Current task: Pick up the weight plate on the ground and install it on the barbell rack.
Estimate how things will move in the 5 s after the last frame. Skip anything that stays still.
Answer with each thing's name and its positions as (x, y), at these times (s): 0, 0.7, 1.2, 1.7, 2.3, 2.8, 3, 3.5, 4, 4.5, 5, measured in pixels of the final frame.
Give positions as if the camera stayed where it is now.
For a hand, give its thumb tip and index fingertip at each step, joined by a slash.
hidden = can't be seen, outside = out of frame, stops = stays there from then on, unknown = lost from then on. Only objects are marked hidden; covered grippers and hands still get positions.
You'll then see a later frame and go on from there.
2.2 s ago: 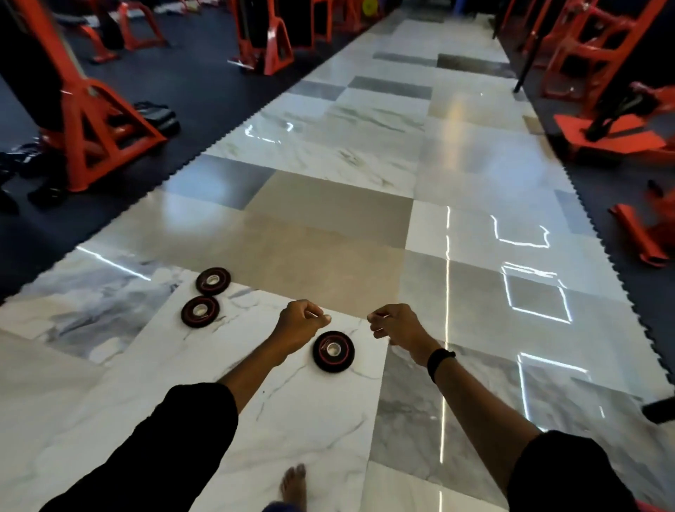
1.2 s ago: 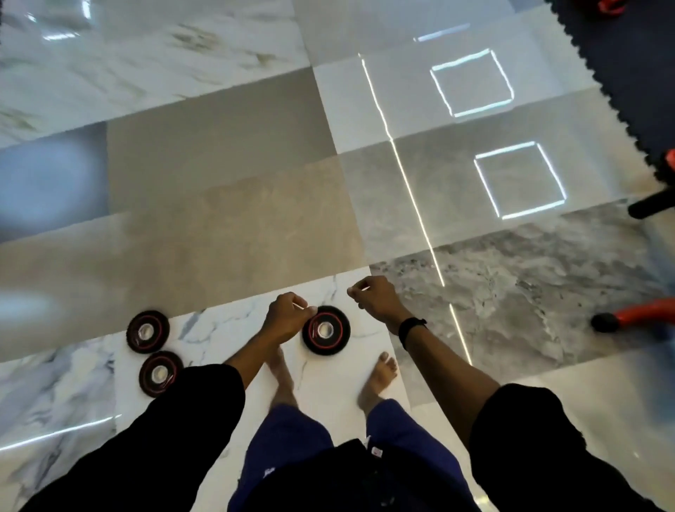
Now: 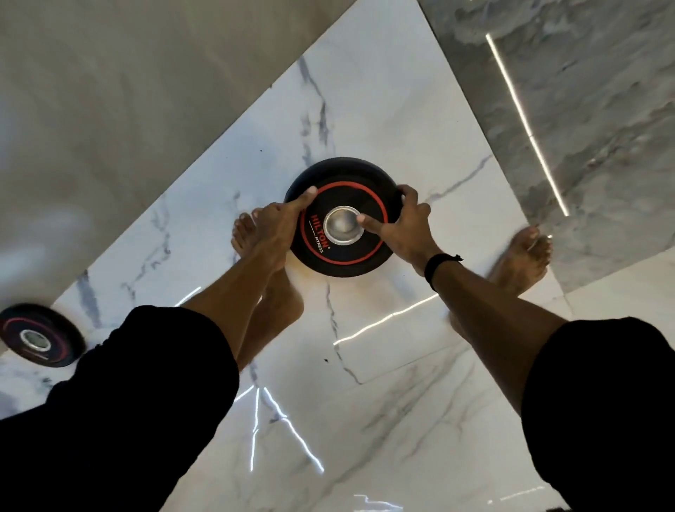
black weight plate with red ring: (343, 221) (351, 219) outside hidden hidden hidden hidden hidden hidden hidden hidden
left hand: (315, 180)/(291, 214) (315, 175)/(303, 200) unknown
right hand: (355, 216)/(393, 193) (381, 182)/(386, 203) unknown

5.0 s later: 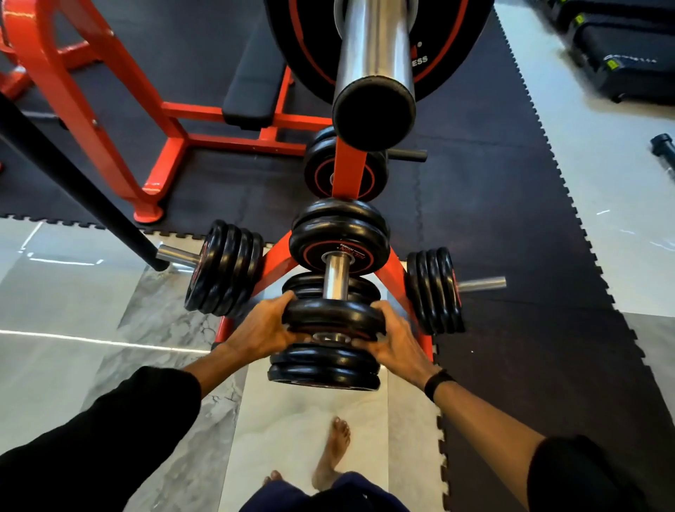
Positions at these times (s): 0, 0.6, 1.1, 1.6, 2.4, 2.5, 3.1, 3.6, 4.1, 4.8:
black weight plate with red ring: (332, 325) (337, 269) (334, 278) (334, 278) hidden hidden hidden hidden hidden hidden
left hand: (313, 334)/(302, 306) (315, 295)/(273, 245) (308, 344)/(297, 344) (163, 406)/(164, 407) unknown
right hand: (352, 337)/(364, 313) (360, 301)/(394, 257) (324, 346)/(340, 323) (163, 405)/(180, 375) unknown

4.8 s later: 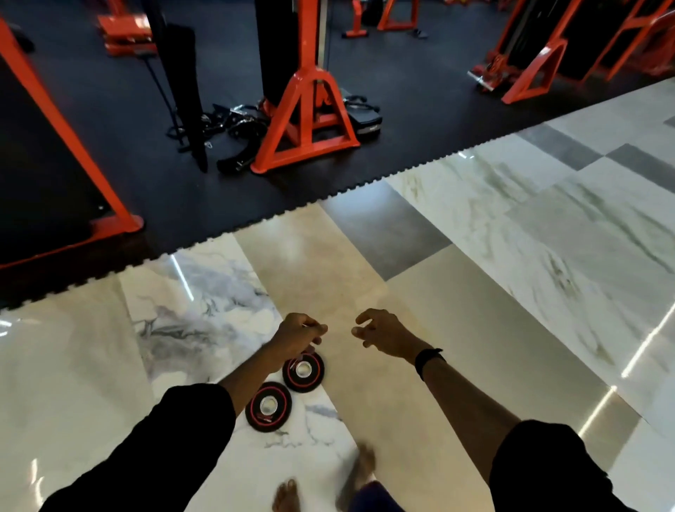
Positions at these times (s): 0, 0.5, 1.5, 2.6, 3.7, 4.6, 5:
black weight plate with red ring: (304, 371) (304, 371) (303, 367) (300, 310) hidden hidden hidden
left hand: (325, 324)/(319, 331) (330, 289)/(324, 296) (299, 367)/(284, 362) (284, 312)/(278, 324) unknown
right hand: (353, 329)/(359, 325) (352, 280)/(357, 284) (311, 380)/(319, 382) (308, 303)/(319, 308) unknown

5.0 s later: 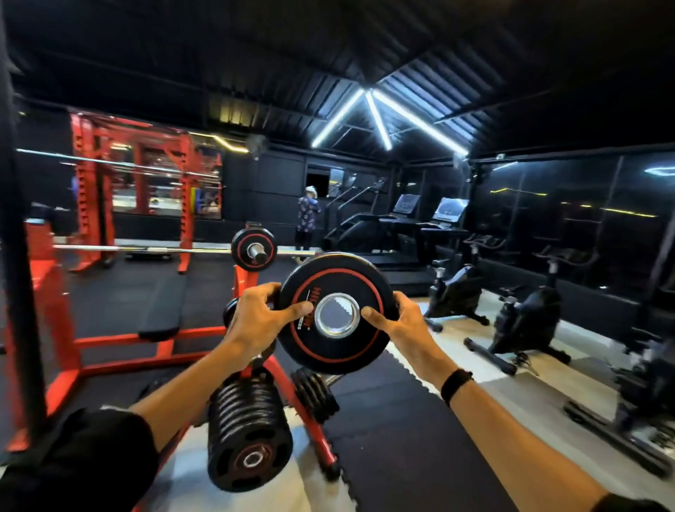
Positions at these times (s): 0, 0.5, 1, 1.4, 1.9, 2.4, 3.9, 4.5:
black weight plate with red ring: (336, 314) (279, 290) (269, 264) (261, 257) (259, 255) (256, 252) stops
left hand: (311, 306)/(300, 296) (263, 285)/(256, 279) (256, 260)/(251, 256) (252, 252)/(245, 252) (251, 254)/(243, 252) (247, 252)/(215, 231) (249, 256)/(225, 239) (168, 291)/(135, 280)
right hand: (360, 309)/(366, 298) (298, 286)/(302, 283) (281, 259)/(286, 259) (272, 253)/(275, 253) (269, 255)/(271, 249) (266, 251)/(288, 236) (265, 250)/(272, 235) (186, 268)/(190, 269)

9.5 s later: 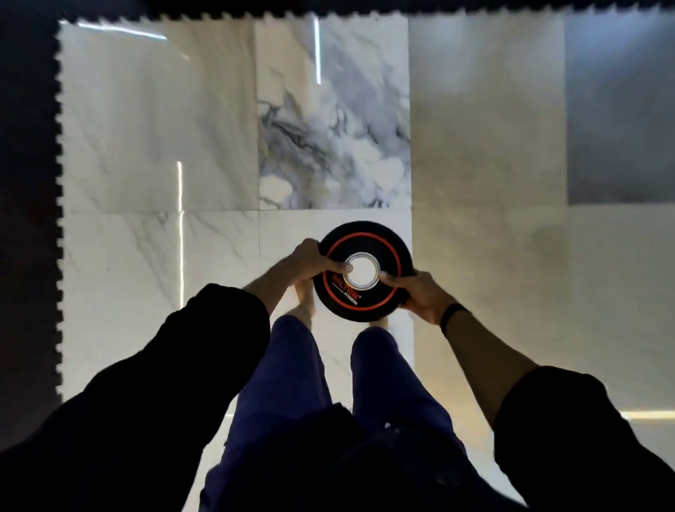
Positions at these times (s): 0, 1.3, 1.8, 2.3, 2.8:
black weight plate with red ring: (362, 271) outside outside hidden hidden
left hand: (354, 272)/(335, 263) outside outside unknown
right hand: (381, 281)/(380, 273) outside outside unknown

